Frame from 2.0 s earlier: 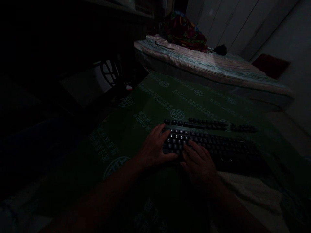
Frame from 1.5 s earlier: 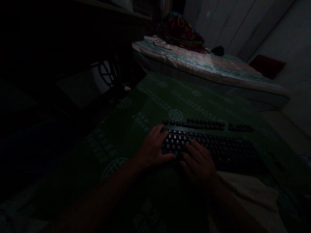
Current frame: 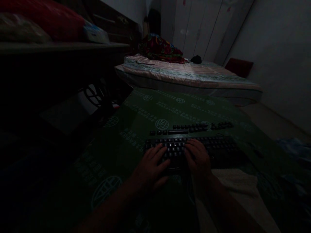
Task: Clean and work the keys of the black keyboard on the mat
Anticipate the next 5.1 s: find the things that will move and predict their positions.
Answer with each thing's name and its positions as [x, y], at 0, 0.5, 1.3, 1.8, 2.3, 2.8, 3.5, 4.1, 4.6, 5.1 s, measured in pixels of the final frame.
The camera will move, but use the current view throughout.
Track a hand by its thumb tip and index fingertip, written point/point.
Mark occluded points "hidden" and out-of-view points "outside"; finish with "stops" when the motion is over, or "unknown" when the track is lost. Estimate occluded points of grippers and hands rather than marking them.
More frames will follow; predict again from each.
left hand: [165, 175]/[169, 163] [164, 171]/[170, 162] [162, 170]/[167, 158] [162, 171]/[167, 157] [162, 171]/[166, 157] [162, 171]/[166, 157] [163, 172]/[167, 158] [164, 173]/[169, 161] stops
right hand: [187, 149]/[183, 146] [187, 149]/[183, 146] [187, 150]/[183, 147] [186, 150]/[183, 147] [186, 150]/[182, 147] [186, 150]/[183, 148] [186, 150]/[182, 147] [183, 148]/[179, 147] [177, 127]/[176, 129] [176, 128]/[177, 130]

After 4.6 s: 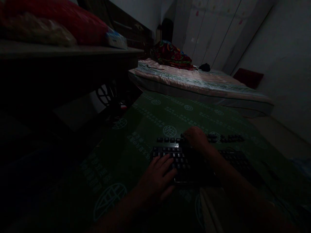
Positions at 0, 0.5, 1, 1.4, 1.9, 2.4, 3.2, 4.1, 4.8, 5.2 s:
right hand: [186, 135]/[185, 137] [185, 136]/[185, 138] [183, 136]/[183, 136] [183, 135]/[182, 135] [183, 134]/[182, 134] [188, 169]/[185, 168] [185, 172]/[182, 171] [184, 172]/[181, 172] [183, 180]/[181, 174] [183, 181]/[181, 175]

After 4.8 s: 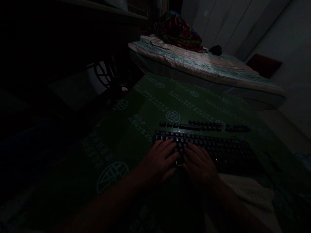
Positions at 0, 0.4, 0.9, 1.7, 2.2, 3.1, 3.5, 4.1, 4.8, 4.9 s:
right hand: [184, 163]/[181, 158] [184, 164]/[181, 159] [183, 164]/[181, 159] [183, 164]/[182, 158] [201, 151]/[198, 146] stops

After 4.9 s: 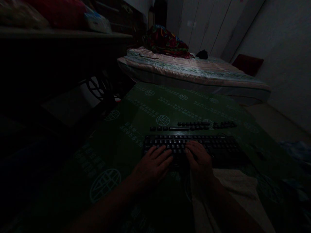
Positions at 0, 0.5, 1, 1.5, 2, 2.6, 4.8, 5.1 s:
right hand: [187, 150]/[183, 148] [187, 150]/[183, 148] [187, 151]/[183, 148] [187, 150]/[183, 148] [186, 151]/[183, 149] [187, 151]/[183, 149] [181, 124]/[179, 124] unknown

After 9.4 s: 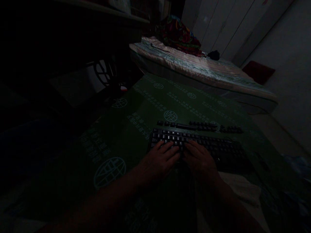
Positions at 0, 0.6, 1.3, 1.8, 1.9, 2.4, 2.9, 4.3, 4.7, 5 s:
left hand: [174, 165]/[180, 156] [174, 165]/[180, 156] [172, 163]/[179, 156] [172, 164]/[179, 155] [174, 167]/[181, 155] [178, 162]/[183, 155] [179, 159]/[183, 154] [181, 158]/[184, 151] stops
right hand: [185, 157]/[182, 155] [183, 161]/[181, 154] [184, 161]/[181, 156] [204, 151]/[199, 146] [205, 149]/[200, 146] [208, 147]/[202, 144] [209, 145]/[202, 144] [197, 140]/[196, 144] stops

